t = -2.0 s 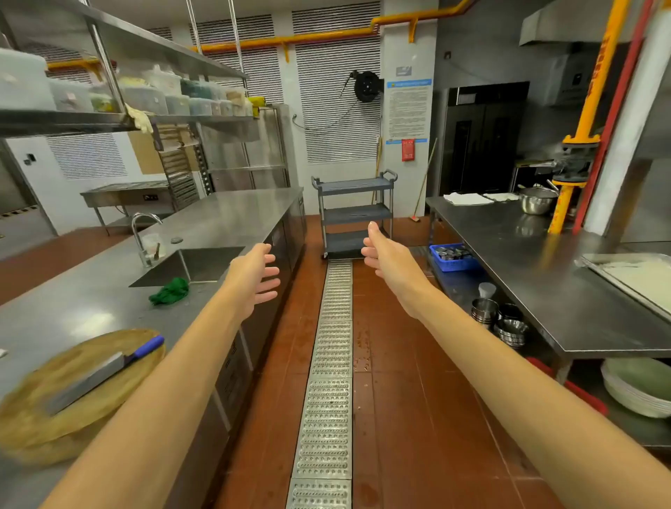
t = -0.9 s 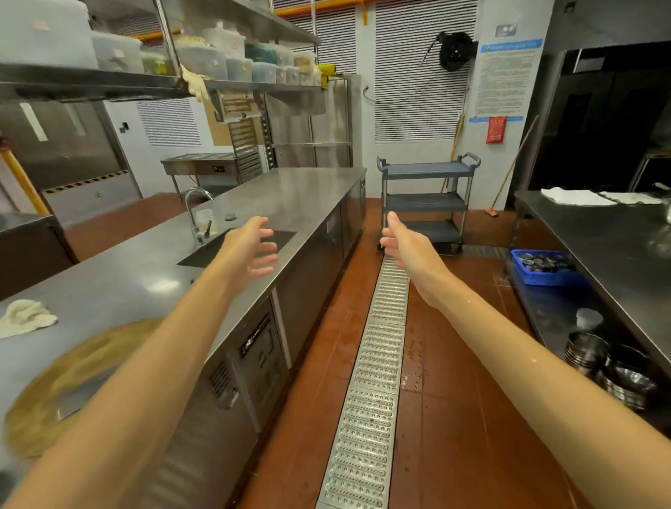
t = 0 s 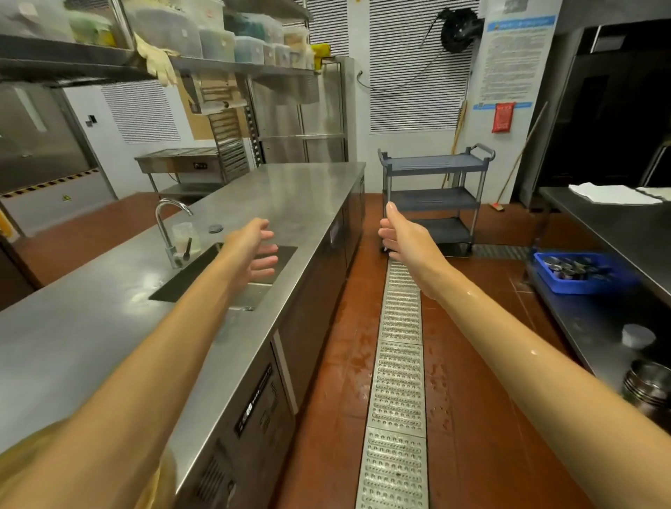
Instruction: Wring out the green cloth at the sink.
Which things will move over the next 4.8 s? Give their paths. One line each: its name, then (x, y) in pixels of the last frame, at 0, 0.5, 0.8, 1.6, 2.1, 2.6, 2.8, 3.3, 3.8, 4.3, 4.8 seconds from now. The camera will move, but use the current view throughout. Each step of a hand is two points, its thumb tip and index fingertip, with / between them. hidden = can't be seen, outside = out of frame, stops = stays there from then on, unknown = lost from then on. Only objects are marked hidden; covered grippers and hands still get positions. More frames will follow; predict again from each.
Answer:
green cloth: (201, 318) (201, 318) (201, 318) (201, 318) (201, 318) (201, 318) (201, 318) (197, 318) (203, 287) (206, 236) (215, 222)
left hand: (268, 224)/(277, 237) (298, 180)/(304, 189) (288, 179)/(293, 186) (247, 171)/(252, 179) (219, 198)/(225, 206) (183, 236)/(189, 243) (174, 257)/(180, 265) (209, 306)/(197, 310) (190, 263)/(196, 266) (192, 214)/(198, 216) (224, 223)/(199, 226)
right hand: (388, 204)/(381, 219) (375, 162)/(369, 178) (356, 164)/(352, 179) (294, 154)/(294, 167) (259, 167)/(259, 181) (217, 203)/(214, 216) (201, 224)/(200, 240) (199, 272)/(197, 280) (213, 278)/(195, 271) (203, 240)/(198, 235) (207, 213)/(204, 210)

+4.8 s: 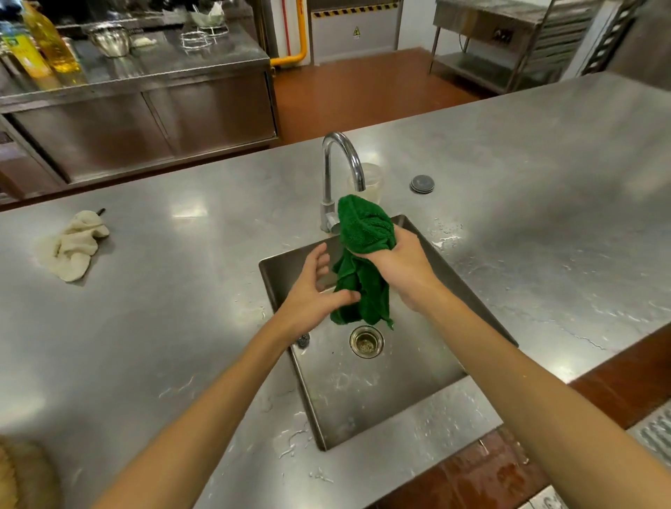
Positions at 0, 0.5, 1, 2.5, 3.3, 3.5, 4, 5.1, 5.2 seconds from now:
green cloth: (365, 259) (391, 239) (389, 250) (363, 259) (372, 235) (374, 237) (370, 246) (382, 235) (381, 239)
left hand: (365, 294)/(331, 248) (397, 267)/(384, 268) (381, 274)/(374, 274) (370, 241)/(363, 248) (378, 218)/(366, 218) (379, 224)/(369, 225) (355, 223)/(361, 234) (381, 215)/(372, 219) (383, 217)/(375, 220)
right hand: (349, 246)/(354, 229) (365, 220)/(378, 217) (372, 227)/(380, 226) (378, 241)/(394, 231) (362, 274)/(374, 269) (373, 286)/(380, 276) (379, 266)/(394, 256) (365, 276)/(371, 266) (366, 281)/(374, 269)

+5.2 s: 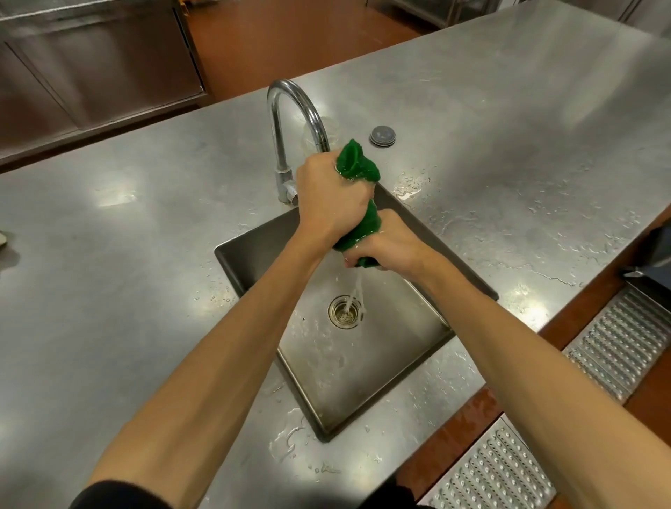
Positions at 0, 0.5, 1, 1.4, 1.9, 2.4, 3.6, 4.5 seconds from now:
green cloth: (364, 214) (359, 247) (357, 257) (357, 241) (365, 215) (362, 229) (372, 250) (525, 236)
left hand: (362, 186)/(352, 191) (360, 219)/(352, 217) (355, 233)/(369, 257) (366, 219)/(367, 227) (377, 210)/(372, 204) (368, 226)/(373, 224) (366, 200)/(374, 206) (520, 177)/(524, 191)
right hand: (351, 266)/(360, 252) (344, 287)/(350, 267) (384, 261)/(374, 226) (378, 254)/(380, 224) (361, 273)/(374, 267) (351, 291)/(352, 266) (360, 284)/(369, 259) (542, 266)/(541, 233)

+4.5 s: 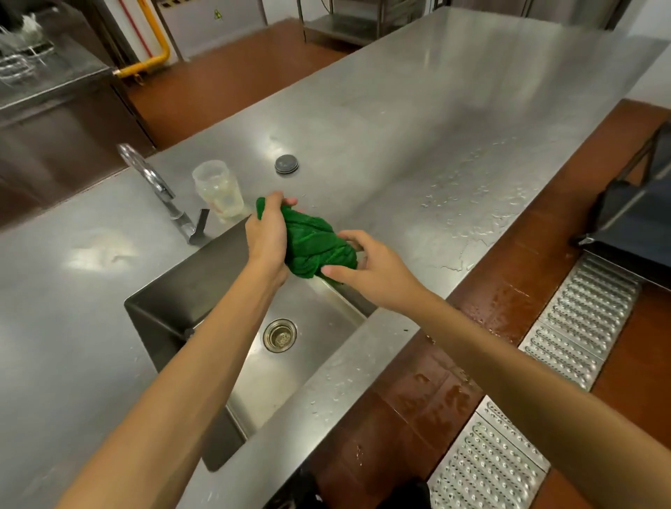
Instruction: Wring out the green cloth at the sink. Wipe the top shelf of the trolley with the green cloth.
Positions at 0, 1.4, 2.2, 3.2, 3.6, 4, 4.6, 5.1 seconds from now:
green cloth: (310, 244) outside outside outside outside outside outside outside
left hand: (290, 194)/(297, 205) outside outside outside outside outside outside outside
right hand: (324, 268)/(334, 237) outside outside outside outside outside outside outside

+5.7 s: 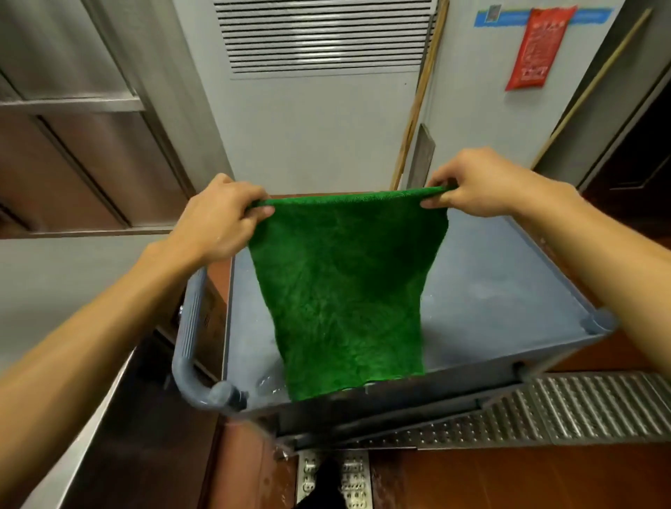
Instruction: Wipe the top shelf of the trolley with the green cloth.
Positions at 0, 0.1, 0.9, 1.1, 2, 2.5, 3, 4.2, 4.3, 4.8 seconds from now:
green cloth: (349, 289) (333, 256) (297, 222) (299, 243) (302, 247) (303, 267) (311, 297) (323, 356) stops
left hand: (268, 205)/(266, 205) (252, 178)/(250, 180) (248, 215)/(245, 218) (254, 248)/(250, 250) (288, 273)/(283, 276) (288, 294)/(284, 296) (294, 326)/(291, 328) (301, 392)/(306, 398) (303, 391)/(306, 398) (296, 348)/(289, 363)
right hand: (422, 202)/(426, 199) (400, 172)/(403, 168) (346, 204)/(338, 201) (337, 238)/(336, 233) (325, 266)/(322, 260) (328, 283)/(325, 284) (339, 317)/(334, 315) (357, 375)/(362, 386) (358, 374)/(366, 387) (350, 331)/(361, 343)

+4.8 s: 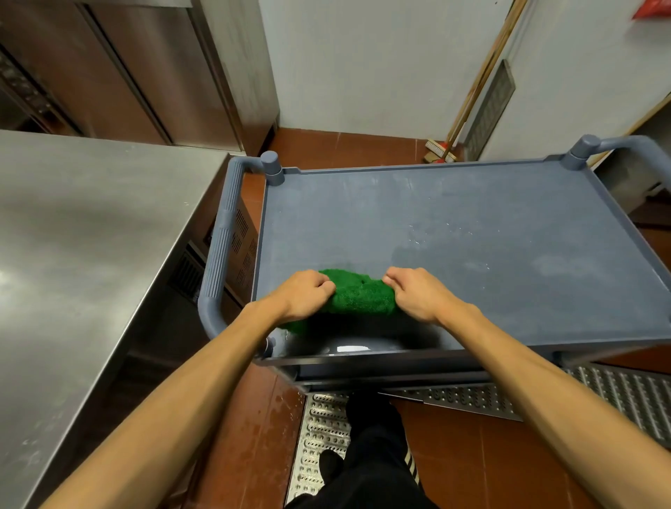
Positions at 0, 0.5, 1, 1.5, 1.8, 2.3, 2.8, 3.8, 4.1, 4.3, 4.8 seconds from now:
green cloth: (354, 295) (358, 324) (358, 321) (355, 315) (353, 307) (346, 269) (346, 212) (355, 180) (356, 194) (358, 205) (365, 247)
left hand: (326, 284)/(317, 299) (333, 298)/(321, 298) (340, 348)/(330, 324) (339, 344)/(325, 323) (337, 326)/(323, 310) (334, 279)/(322, 268) (337, 215)/(326, 209) (335, 196)/(335, 186) (334, 209)/(335, 200) (334, 221)/(336, 211) (344, 261)/(343, 252)
right hand: (388, 277)/(398, 292) (387, 295)/(385, 291) (373, 343)/(367, 316) (369, 338)/(366, 308) (366, 322)/(364, 300) (359, 275)/(358, 259) (358, 213)/(356, 202) (374, 187)/(361, 170) (380, 206)/(363, 188) (383, 216)/(367, 200) (392, 261)/(375, 243)

